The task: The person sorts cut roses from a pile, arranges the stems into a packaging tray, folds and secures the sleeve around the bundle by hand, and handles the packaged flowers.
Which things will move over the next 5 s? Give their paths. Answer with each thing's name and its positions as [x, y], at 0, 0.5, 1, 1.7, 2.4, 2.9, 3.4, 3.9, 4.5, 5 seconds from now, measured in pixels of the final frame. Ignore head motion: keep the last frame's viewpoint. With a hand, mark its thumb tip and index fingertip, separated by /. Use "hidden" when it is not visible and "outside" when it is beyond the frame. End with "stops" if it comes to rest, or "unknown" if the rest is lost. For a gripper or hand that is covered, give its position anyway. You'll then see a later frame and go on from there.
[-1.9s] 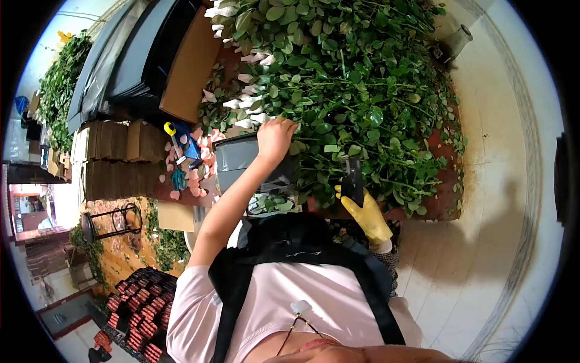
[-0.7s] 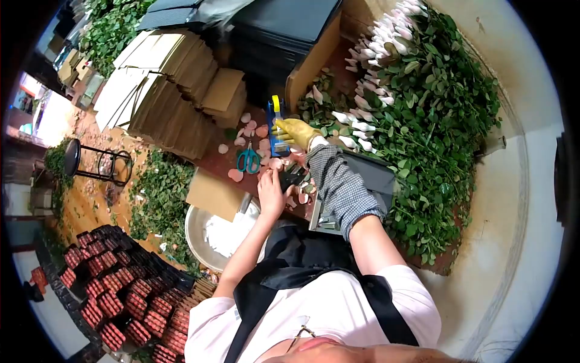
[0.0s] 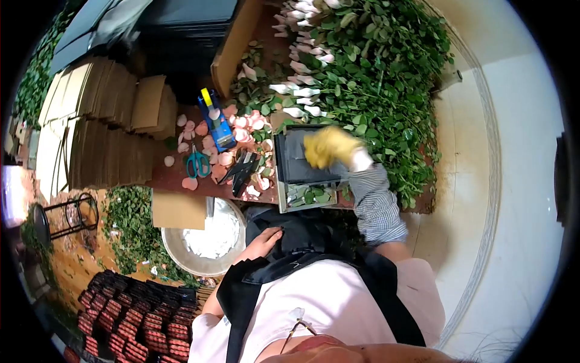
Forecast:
rose bundle in dark gray sleeve: [322, 160] [322, 160] [322, 160] [322, 160] [322, 160] [311, 155] [316, 151] [405, 166] [454, 224] [408, 216]
strip of clear tape: hidden hidden [232, 155] [372, 149] [356, 160] hidden hidden hidden hidden hidden
left hand: [280, 234]/[280, 229] [265, 216]/[271, 216] [211, 145]/[223, 151] [373, 111]/[367, 111] [353, 184]/[355, 180] [355, 150]/[362, 131] [290, 174]/[280, 169] [431, 234]/[442, 223] [415, 231]/[430, 182] [334, 202]/[334, 174]
right hand: [313, 137]/[313, 154] [277, 139]/[287, 142] [240, 176]/[242, 184] [378, 176]/[370, 183] [386, 164]/[378, 170] [336, 176]/[333, 175] [360, 193]/[349, 188] [411, 182]/[402, 170] [465, 229]/[462, 212] [402, 159]/[387, 143]

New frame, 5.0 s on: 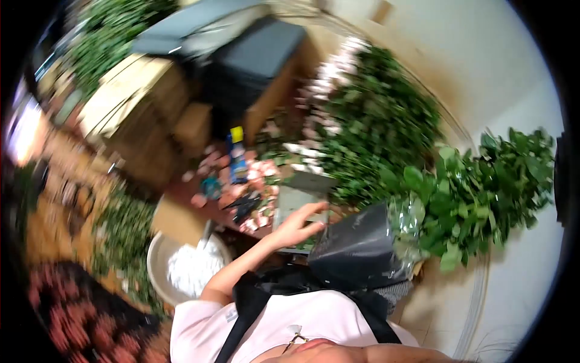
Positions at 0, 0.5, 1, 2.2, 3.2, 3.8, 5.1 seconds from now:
rose bundle in dark gray sleeve: [385, 238] [286, 249] [186, 360] hidden hidden hidden hidden
brown cardboard sheet: [179, 221] [179, 221] [179, 221] [179, 221] [179, 221] [177, 221] [210, 276]
left hand: [321, 225]/[324, 203] [321, 311]/[268, 299] outside unknown
right hand: [381, 196]/[370, 186] [257, 251]/[243, 251] outside outside [324, 269]/[318, 257] [316, 206]/[318, 192] [292, 255]/[252, 228]

